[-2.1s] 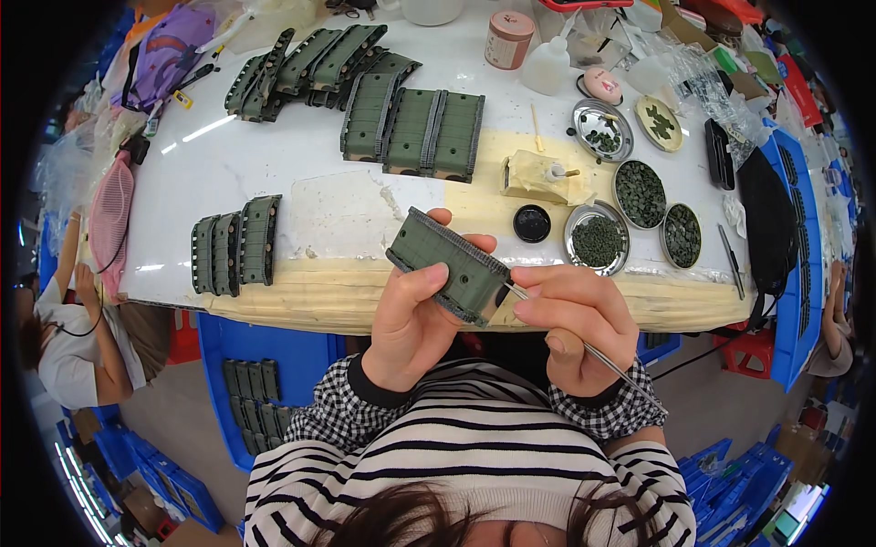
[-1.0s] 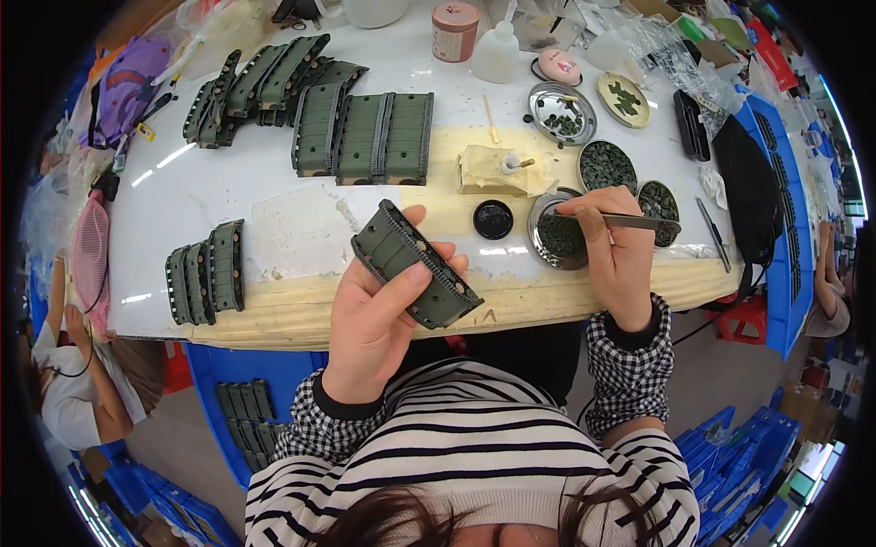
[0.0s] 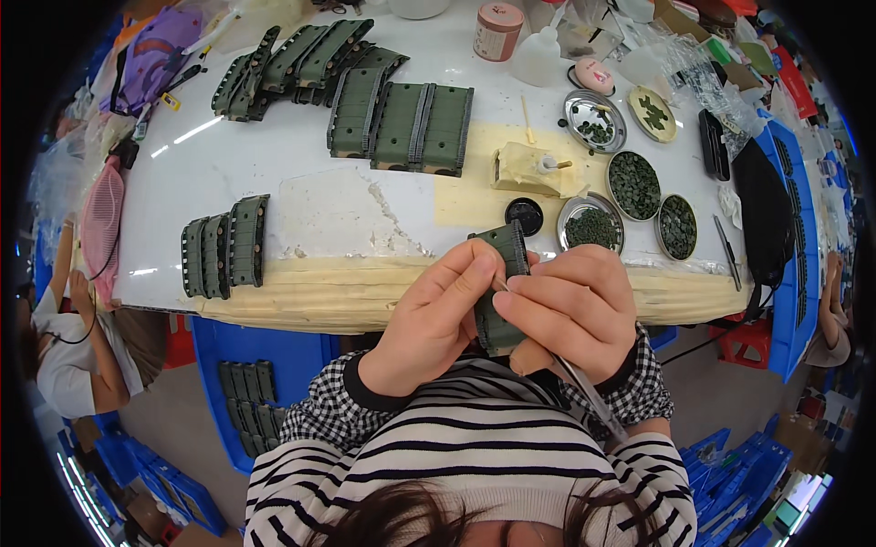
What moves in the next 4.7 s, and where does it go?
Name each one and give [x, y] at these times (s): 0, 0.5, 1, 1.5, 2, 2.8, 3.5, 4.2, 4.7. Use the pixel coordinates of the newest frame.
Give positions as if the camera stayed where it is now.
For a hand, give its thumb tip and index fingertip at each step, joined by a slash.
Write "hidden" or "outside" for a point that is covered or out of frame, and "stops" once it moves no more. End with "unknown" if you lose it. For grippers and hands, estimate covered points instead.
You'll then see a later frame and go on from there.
green camouflage model tank hull: [498, 287] [504, 294] [504, 292] [503, 290] [433, 241] [414, 248] [429, 245] [432, 245] [436, 245]
metal tweezers: [568, 366] [603, 290] [600, 294] [596, 307] [604, 236] [633, 272] [580, 310] [575, 326] [587, 320]
left hand: [478, 253]/[499, 278] [478, 249]/[496, 291] [475, 249]/[493, 286] [476, 248]/[496, 283] [441, 255]/[419, 186] [403, 235]/[412, 201] [421, 231]/[433, 205] [423, 228]/[435, 203] [405, 222]/[435, 194]
right hand: [509, 351]/[513, 293] [545, 293]/[524, 275] [538, 297]/[520, 278] [529, 305]/[515, 282] [563, 219]/[550, 219] [581, 248]/[558, 241] [516, 308]/[498, 286] [502, 323]/[495, 291] [559, 343]/[520, 287]

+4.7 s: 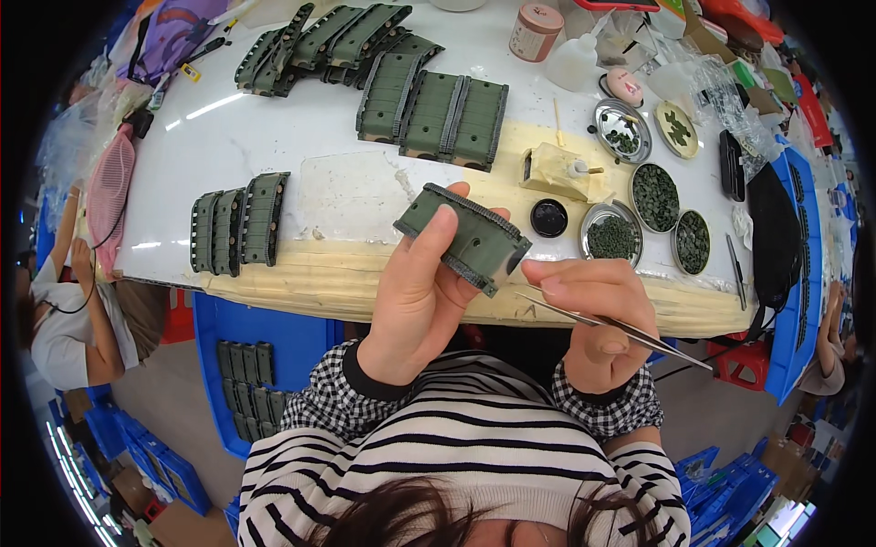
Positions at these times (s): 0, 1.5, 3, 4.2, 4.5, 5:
green camouflage model tank hull: [463, 238] [464, 236] [464, 187] [468, 227] stops
metal tweezers: [613, 324] [572, 363] [612, 347] [582, 356] [580, 356] [604, 360]
left hand: [434, 211]/[464, 186] [445, 217]/[452, 168] [390, 164]/[478, 173] [398, 199]/[462, 189] [399, 201]/[461, 192] [382, 194]/[467, 190]
right hand: [586, 345]/[549, 286] [508, 361]/[512, 308] [610, 371]/[569, 301] [525, 337]/[538, 282] [517, 339]/[533, 283] [539, 350]/[557, 293]

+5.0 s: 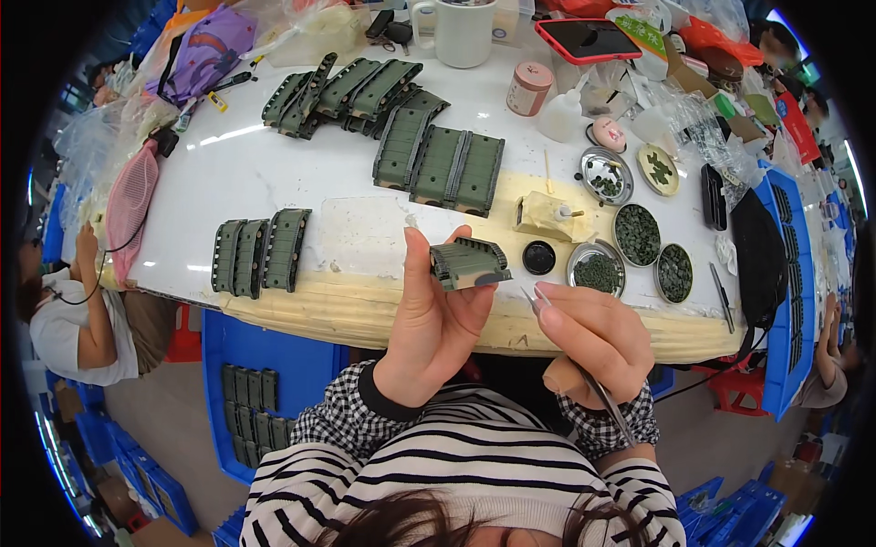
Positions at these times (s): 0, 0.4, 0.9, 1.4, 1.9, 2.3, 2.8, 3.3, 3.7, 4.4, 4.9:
green camouflage model tank hull: [469, 263] [478, 259] [515, 303] [492, 306] [502, 306] [509, 308] [510, 310] [474, 303] [486, 308] [486, 308] [485, 296]
metal tweezers: [582, 369] [623, 306] [598, 308] [624, 264] [651, 273] [621, 284] [632, 283] [610, 266] [678, 275] [640, 231] [665, 297]
thin glue applicator needle: [576, 213] [576, 213] [576, 213] [576, 213] [608, 229] [554, 253] [561, 247] [563, 201] stops
left hand: [396, 234]/[467, 233] [407, 236]/[479, 237] [443, 304]/[496, 277] [456, 280]/[525, 279] [465, 277]/[530, 278] [471, 282]/[533, 282] [473, 286]/[530, 281] [502, 358]/[492, 294] [485, 303]/[500, 277] [496, 309]/[493, 288] [492, 294]/[504, 266]
right hand: [527, 365]/[538, 312] [561, 295]/[580, 261] [502, 338]/[582, 302] [598, 228]/[613, 218] [606, 231]/[621, 219] [573, 247]/[589, 239] [583, 242]/[602, 237] [594, 220]/[602, 196] [668, 239]/[670, 223] [635, 234]/[640, 226] [617, 266]/[623, 247]

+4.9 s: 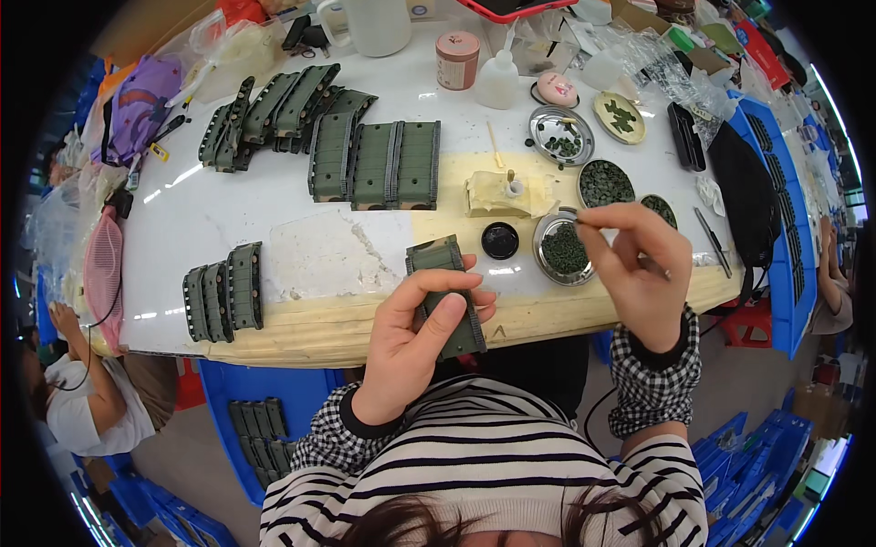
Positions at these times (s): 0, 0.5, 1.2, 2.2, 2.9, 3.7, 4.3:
green camouflage model tank hull: [446, 297] [433, 274] [426, 287] [454, 297] [452, 304] [452, 316] [450, 308]
metal tweezers: [647, 261] [546, 305] [514, 360] [522, 322] [532, 343] [537, 361] [673, 232]
tiny green plastic part: [575, 216] [483, 248] [456, 271] [423, 248] stops
left hand: [452, 294]/[461, 259] [441, 258]/[458, 263] [450, 281]/[459, 280] [461, 311]/[384, 229] [464, 319]/[386, 230] [465, 329]/[375, 237] [461, 311]/[420, 233]
right hand: [589, 235]/[591, 214] [501, 269]/[495, 246] [490, 298]/[466, 272] [498, 264]/[496, 248] [488, 288]/[487, 263] [495, 310]/[493, 278] [655, 225]/[663, 219]

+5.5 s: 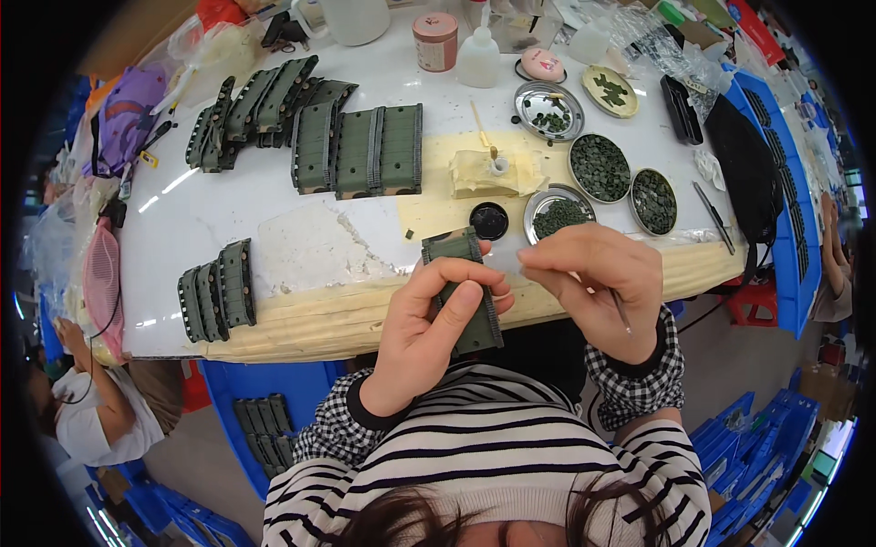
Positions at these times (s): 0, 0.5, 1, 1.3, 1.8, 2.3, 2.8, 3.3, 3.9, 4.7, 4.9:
green camouflage model tank hull: [461, 290] [435, 289] [438, 293] [453, 298] [460, 308] [474, 298] [455, 292] [433, 296] [442, 316] [445, 314] [444, 292]
metal tweezers: [617, 304] [548, 342] [524, 365] [534, 353] [521, 358] [526, 368] [607, 229] [536, 173] [605, 240] [625, 220] [600, 184]
thin glue applicator needle: [494, 153] [494, 153] [494, 153] [494, 153] [494, 153] [494, 153] [494, 153] [487, 184] [475, 239] [495, 216] [519, 154]
left hand: [468, 284]/[489, 274] [441, 278]/[463, 277] [447, 285]/[450, 249] [460, 312]/[399, 220] [465, 317]/[436, 232] [471, 319]/[452, 233] [460, 301]/[458, 235] [400, 249]/[449, 226] [413, 257]/[477, 237] [409, 255]/[473, 229] [392, 251]/[445, 210]
right hand: [540, 267]/[533, 246] [482, 292]/[460, 276] [487, 298]/[477, 275] [480, 284]/[482, 266] [483, 291]/[476, 270] [485, 311]/[477, 280] [549, 193]/[545, 175] [520, 160]/[510, 140] [502, 222]/[493, 214] [531, 187]/[520, 181] [538, 152]/[541, 148]

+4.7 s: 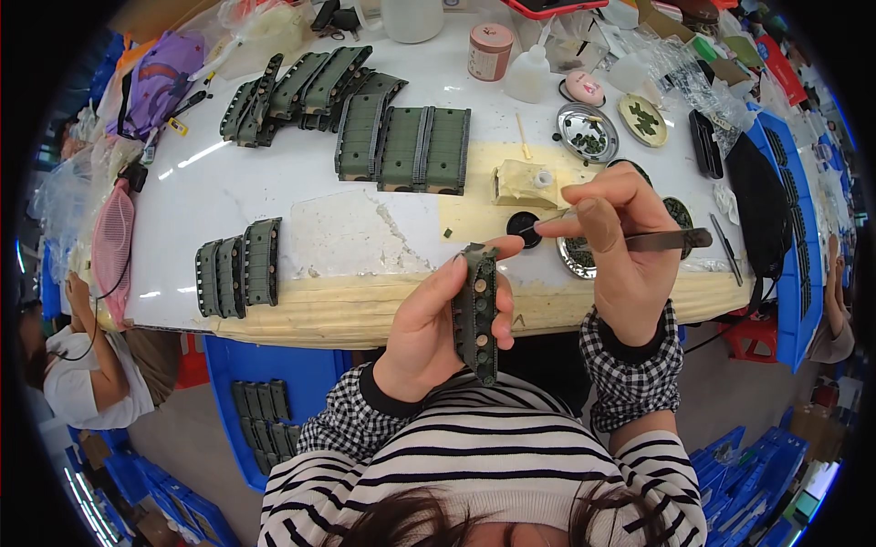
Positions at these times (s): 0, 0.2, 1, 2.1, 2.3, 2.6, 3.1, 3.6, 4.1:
green camouflage model tank hull: [476, 313] [478, 291] [470, 286] [481, 279] [466, 282] [350, 267] [292, 247] [291, 255] [291, 255]
metal tweezers: [657, 241] [632, 206] [621, 272] [585, 200] [628, 223] [704, 329] [702, 337] [696, 354] [678, 307]
thin glue applicator needle: [545, 223] [564, 170] [531, 257] [550, 174] stops
left hand: [449, 252]/[509, 235] [434, 245]/[484, 214] [496, 299]/[456, 212] [444, 285]/[489, 248] [428, 268]/[481, 238] [392, 279]/[340, 233] [307, 248]/[270, 230] [354, 133]/[331, 135] [347, 139]/[327, 115]
right hand: [578, 201]/[567, 194] [580, 170]/[582, 166] [535, 240]/[539, 238] [565, 175]/[561, 159] [596, 182]/[589, 156] [712, 287]/[641, 230] [711, 305]/[641, 250] [716, 339]/[636, 275] [748, 345]/[642, 267]

